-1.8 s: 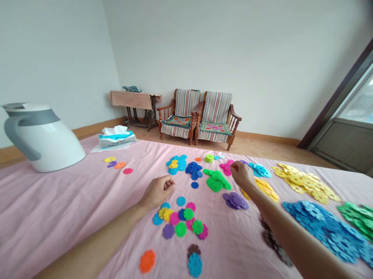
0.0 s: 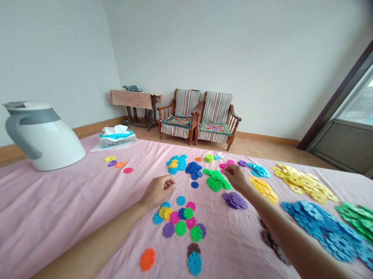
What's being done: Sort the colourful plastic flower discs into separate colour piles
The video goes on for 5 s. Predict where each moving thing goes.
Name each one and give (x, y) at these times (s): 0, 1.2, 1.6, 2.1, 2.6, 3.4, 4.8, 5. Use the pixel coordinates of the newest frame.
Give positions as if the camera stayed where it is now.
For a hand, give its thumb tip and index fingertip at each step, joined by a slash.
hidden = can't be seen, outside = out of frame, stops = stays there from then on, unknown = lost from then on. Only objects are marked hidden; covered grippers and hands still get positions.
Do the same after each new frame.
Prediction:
pink flower disc: (191, 206) (234, 166) hidden hidden hidden hidden hidden hidden
pink flower disc: (191, 222) (191, 222) (191, 222) (190, 222) (190, 222) (225, 169) hidden hidden
right hand: (226, 173)/(224, 175) (236, 167)/(236, 166) (237, 168)/(235, 167) (194, 223)/(188, 214) (197, 220)/(197, 216) (225, 170)/(226, 172) (176, 224)/(174, 216) (182, 211)/(180, 211)

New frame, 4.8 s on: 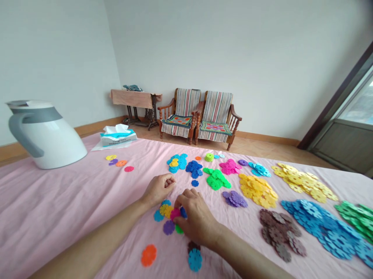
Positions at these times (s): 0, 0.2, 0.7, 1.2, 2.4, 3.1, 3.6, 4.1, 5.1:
orange flower disc: (149, 255) (149, 255) (149, 255) (149, 255) (200, 204) (193, 183) (199, 155) (199, 158) (199, 158)
pink flower disc: (175, 214) (178, 210) (231, 166) hidden hidden hidden hidden hidden hidden
left hand: (175, 185)/(175, 186) (175, 184)/(175, 187) (175, 184)/(175, 186) (175, 185)/(175, 186) (193, 200)/(196, 192) (193, 188)/(199, 182) (199, 157)/(200, 156) (200, 157)/(201, 153) (178, 191)/(179, 191)
right hand: (177, 221)/(175, 213) (183, 208)/(180, 209) (235, 169)/(232, 168) (186, 213)/(180, 216) (201, 203)/(204, 201) (207, 212)/(206, 205) (205, 214)/(203, 210) (206, 214)/(203, 211) (199, 214)/(195, 206)

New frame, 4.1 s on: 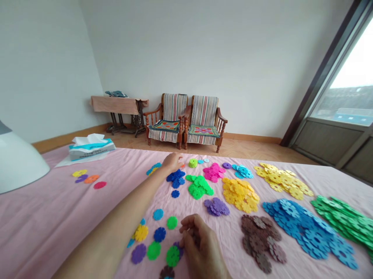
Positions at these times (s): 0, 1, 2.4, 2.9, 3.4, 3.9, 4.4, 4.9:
dark blue flower disc: (160, 234) (160, 234) (173, 180) hidden hidden hidden hidden hidden
green flower disc: (172, 222) (173, 225) (182, 241) (182, 241) (184, 243) (200, 200) hidden hidden
green flower disc: (173, 257) (173, 257) (173, 257) (173, 257) (173, 257) (173, 257) (173, 257) (178, 262)
left hand: (183, 164)/(184, 160) (152, 208)/(155, 207) (173, 183)/(174, 181) (149, 203)/(154, 201) (143, 201)/(145, 201) stops
right hand: (183, 232)/(180, 229) (176, 232)/(173, 223) (189, 218)/(187, 224) (189, 222)/(186, 226) (189, 252)/(181, 240) (204, 202)/(202, 201) (198, 221)/(195, 222) (182, 276)/(174, 267)

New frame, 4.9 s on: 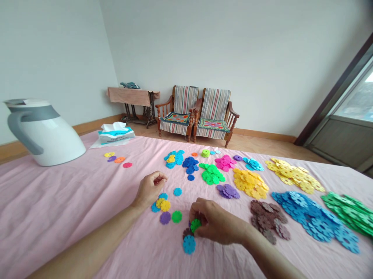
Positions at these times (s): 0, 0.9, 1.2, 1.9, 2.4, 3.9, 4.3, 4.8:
green flower disc: (196, 226) (215, 181) hidden hidden hidden hidden hidden hidden
purple flower disc: (192, 224) (192, 224) (193, 222) (228, 202) stops
brown flower disc: (188, 233) (188, 233) (188, 233) (188, 233) (188, 233) (255, 206) hidden hidden
right hand: (201, 234)/(194, 226) (216, 187)/(212, 184) (201, 227)/(190, 219) (229, 197)/(226, 199) (199, 230)/(189, 225) (258, 210)/(260, 217) (208, 220)/(203, 223) (165, 222)/(169, 213)

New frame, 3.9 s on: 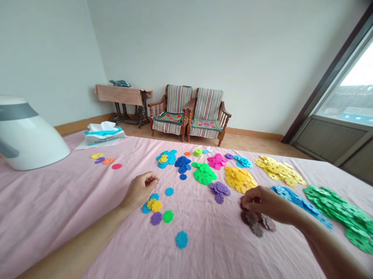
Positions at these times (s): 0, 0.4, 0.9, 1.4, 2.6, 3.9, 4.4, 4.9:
green flower disc: (168, 216) (168, 216) (168, 216) (168, 216) (167, 217) (197, 176) hidden hidden
purple flower disc: (156, 219) (156, 219) (156, 219) (193, 195) (218, 200) stops
yellow flower disc: (156, 206) (156, 206) (156, 206) (156, 206) (156, 206) (156, 206) (155, 206) (181, 206)
yellow flower disc: (152, 204) (152, 204) (152, 204) (152, 204) (152, 204) (152, 204) (150, 205) (162, 209)
left hand: (157, 182)/(158, 183) (157, 182)/(158, 183) (157, 182)/(159, 182) (157, 182)/(159, 183) (158, 183)/(160, 184) (157, 183)/(159, 184) (148, 175)/(150, 174) (154, 179)/(157, 178)
right hand: (246, 206)/(248, 213) (199, 218)/(194, 222) (155, 224)/(160, 214) (194, 195)/(196, 197) (173, 223)/(164, 217) (199, 178)/(195, 179) (155, 213)/(148, 207) (182, 209)/(177, 210)

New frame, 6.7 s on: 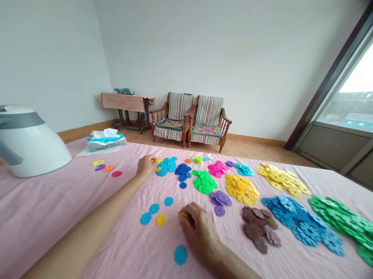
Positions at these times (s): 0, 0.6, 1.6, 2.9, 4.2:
yellow flower disc: (159, 160) (170, 207) stops
yellow flower disc: (158, 170) (160, 168) (178, 173) (251, 186) hidden
yellow flower disc: hidden (190, 207) (229, 178) hidden hidden
yellow flower disc: hidden (185, 213) (185, 213) (185, 213) (195, 221)
left hand: (158, 162)/(160, 162) (163, 171)/(167, 171) (174, 171)/(177, 172) (174, 189)/(175, 191) (160, 196)/(163, 199)
right hand: (186, 219)/(181, 222) (190, 210)/(186, 213) (229, 185)/(226, 183) (249, 183)/(249, 181) (196, 217)/(194, 215)

